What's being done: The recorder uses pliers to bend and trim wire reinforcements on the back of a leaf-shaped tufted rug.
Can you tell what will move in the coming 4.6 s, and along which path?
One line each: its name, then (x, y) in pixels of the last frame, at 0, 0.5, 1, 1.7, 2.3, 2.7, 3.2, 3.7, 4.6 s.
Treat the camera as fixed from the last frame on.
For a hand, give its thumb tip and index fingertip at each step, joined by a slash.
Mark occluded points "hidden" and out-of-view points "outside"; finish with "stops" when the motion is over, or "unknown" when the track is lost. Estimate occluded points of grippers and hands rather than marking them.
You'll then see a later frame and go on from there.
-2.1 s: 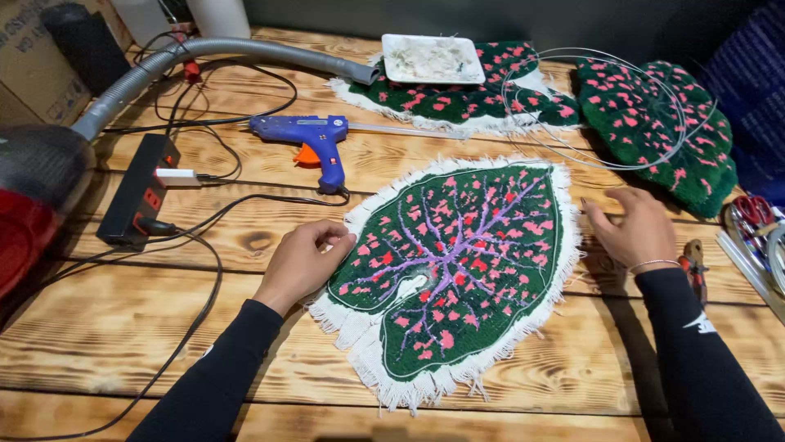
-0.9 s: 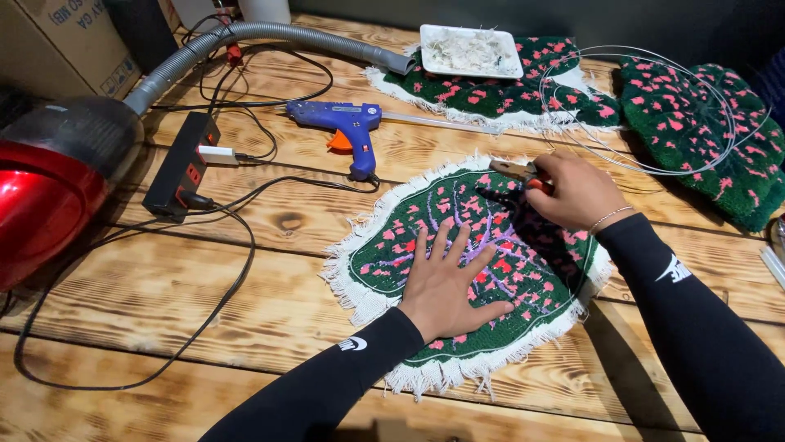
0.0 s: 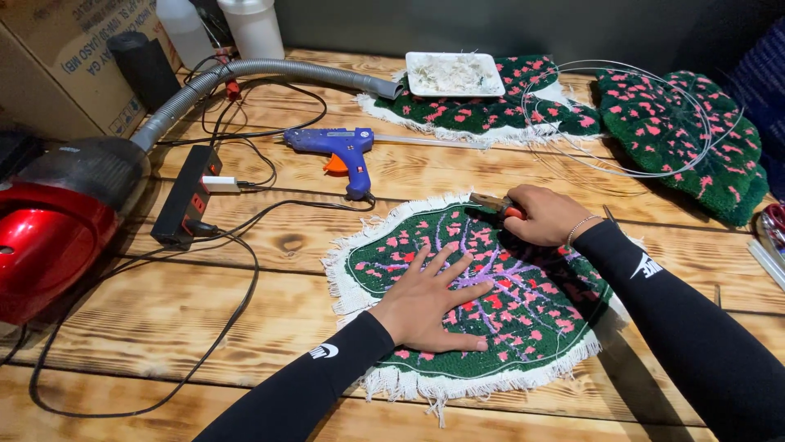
red-handled pliers: (503, 209) (521, 226) (529, 219) (447, 241) (480, 220) (509, 225) (584, 303) (526, 439) (557, 294)
leaf-shaped tufted rug with purple veins and white fringe: (472, 290) (493, 307) (494, 315) (464, 304) (470, 307) (495, 320) (481, 343) (435, 340) (411, 316)
leaf-shaped wire outline: (472, 289) (493, 305) (494, 312) (464, 302) (469, 305) (494, 317) (481, 340) (436, 341) (413, 314)
left hand: (482, 351)/(490, 284) (473, 374)/(496, 304) (487, 372)/(481, 293) (407, 328)/(381, 268) (370, 291)/(333, 264) (362, 306)/(339, 296) (422, 213)/(418, 196) (520, 245)/(537, 228) (480, 358)/(494, 295)
right hand: (511, 219)/(520, 213) (527, 238)/(537, 232) (538, 229)/(544, 218) (460, 250)/(457, 235) (488, 238)/(491, 215) (520, 245)/(527, 237) (597, 324)/(577, 312) outside (580, 308)/(574, 287)

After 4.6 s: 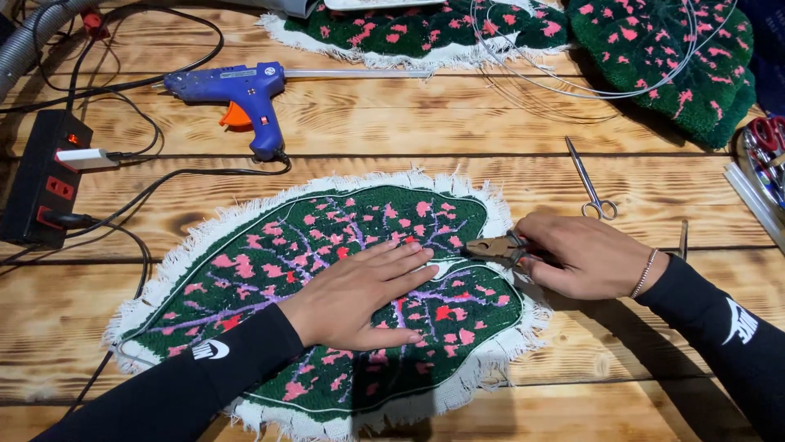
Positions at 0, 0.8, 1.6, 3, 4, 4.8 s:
red-handled pliers: (508, 252) (497, 267) (487, 257) (482, 251) (488, 255) (488, 254)
left hand: (415, 341)/(432, 265) (443, 359)/(422, 275) (419, 298)/(424, 281) (428, 294)/(430, 280) (419, 302)/(423, 286) (418, 298)/(424, 289)
right hand: (531, 266)/(527, 241) (519, 293)/(501, 253) (510, 267)/(493, 236) (501, 252)/(482, 232) (508, 264)/(496, 232) (507, 257)/(492, 230)

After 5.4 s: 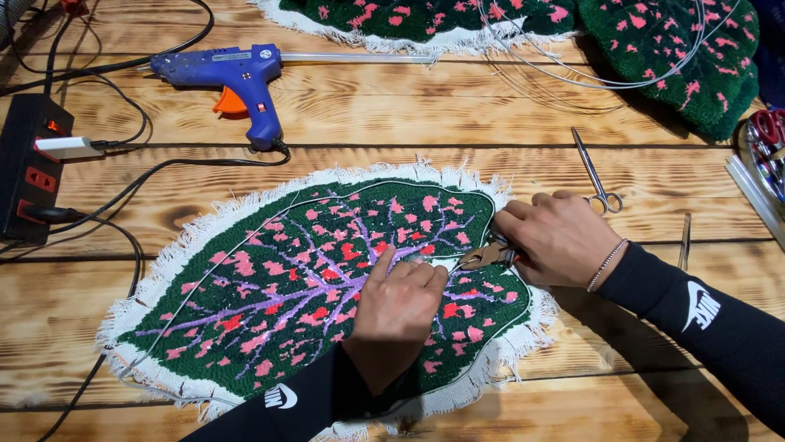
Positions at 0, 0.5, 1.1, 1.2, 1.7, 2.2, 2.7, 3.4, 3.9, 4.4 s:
red-handled pliers: (499, 254) (501, 257) (509, 258) (510, 259) (521, 259) (523, 265) (520, 261) (517, 255) (513, 249) (530, 258)
left hand: (429, 295)/(440, 270) (430, 293)/(435, 279) (431, 295)/(440, 272) (427, 292)/(439, 271) (440, 286)/(440, 280) (461, 268)/(452, 270) (464, 265)/(454, 263) stops
right hand: (515, 257)/(512, 227) (517, 264)/(511, 236) (530, 269)/(529, 239) (530, 270)/(530, 241) (539, 272)/(544, 242) (541, 279)/(548, 250) (537, 276)/(547, 245) (535, 266)/(527, 240) (538, 256)/(521, 225) (548, 276)/(542, 239)

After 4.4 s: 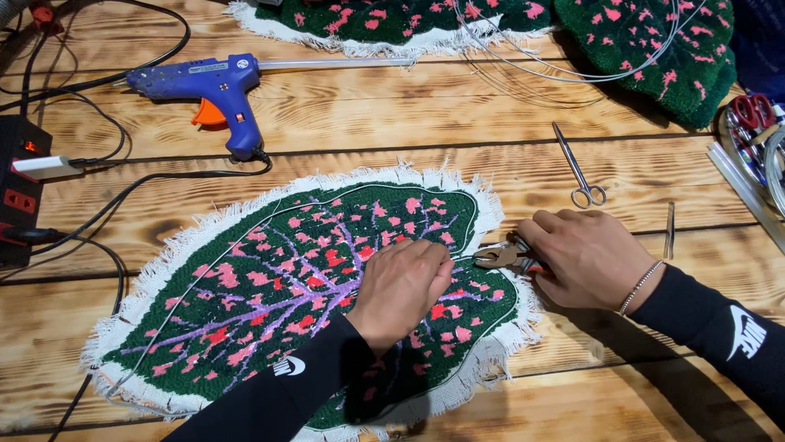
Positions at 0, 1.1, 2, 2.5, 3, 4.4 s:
red-handled pliers: (515, 257) (514, 277) (543, 298) (535, 300) (537, 300) (545, 274)
left hand: (450, 266)/(440, 266) (450, 269)/(441, 270) (452, 280)/(458, 263) (412, 227)/(442, 208) (462, 301)/(479, 246) (464, 358)/(482, 248)
right hand: (534, 274)/(526, 238) (525, 297)/(544, 275) (545, 325)/(571, 299) (535, 324)/(560, 297) (537, 325)/(564, 301) (540, 295)/(523, 309)

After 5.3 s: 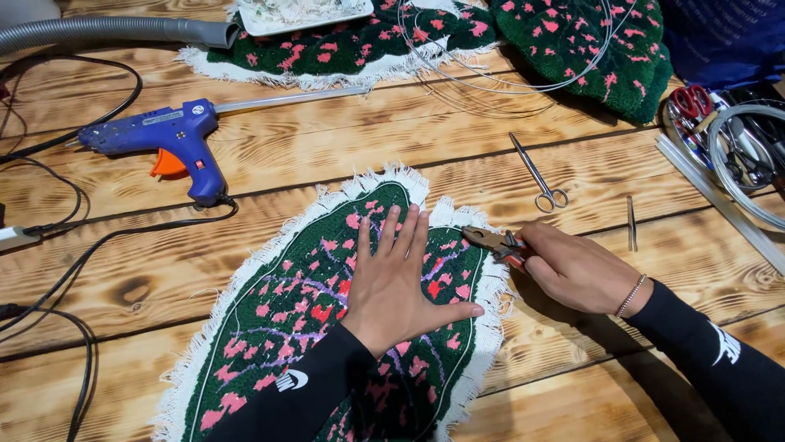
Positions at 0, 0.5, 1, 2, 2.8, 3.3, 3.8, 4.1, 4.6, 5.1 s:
red-handled pliers: (504, 247) (499, 244) (500, 243) (499, 231) (491, 227) (491, 221) (490, 223) (489, 223) (518, 230) (506, 235)
left hand: (482, 316)/(416, 211) (479, 314)/(426, 211) (479, 315)/(418, 213) (478, 310)/(437, 216) (478, 310)/(423, 215) (478, 311)/(424, 215) (479, 309)/(428, 212) (479, 309)/(429, 214) (479, 310)/(433, 218) (456, 271)/(430, 200)
right hand: (532, 259)/(521, 240) (523, 256)/(520, 242) (514, 272)/(521, 240) (517, 250)/(514, 224) (513, 249)/(506, 216) (507, 234)/(503, 210) (507, 241)/(503, 212) (510, 238)/(504, 213) (535, 255)/(541, 223) (522, 254)/(525, 228)

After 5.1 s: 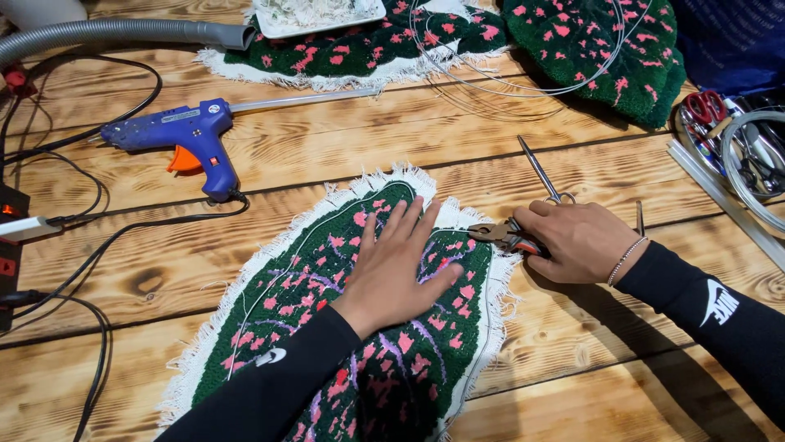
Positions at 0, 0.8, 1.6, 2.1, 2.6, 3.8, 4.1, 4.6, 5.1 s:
red-handled pliers: (509, 236) (504, 230) (523, 236) (518, 231) (503, 219) (500, 223) (517, 248) (516, 314) (516, 336)
leaf-shaped wire outline: (356, 317) (357, 300) (357, 299) (358, 298) (359, 298) (356, 299) (355, 301) (353, 308) (352, 313)
left hand: (458, 271)/(434, 201) (448, 249)/(449, 226) (451, 252)/(450, 227) (451, 253)/(449, 227) (452, 253)/(451, 227) (451, 253)/(449, 229) stops
right hand: (525, 255)/(528, 229) (521, 253)/(522, 221) (541, 261)/(544, 231) (545, 247)/(527, 208) (521, 206)/(489, 193) (517, 212)/(487, 198) (535, 262)/(513, 237) (496, 330)/(491, 338) (483, 345)/(487, 354)

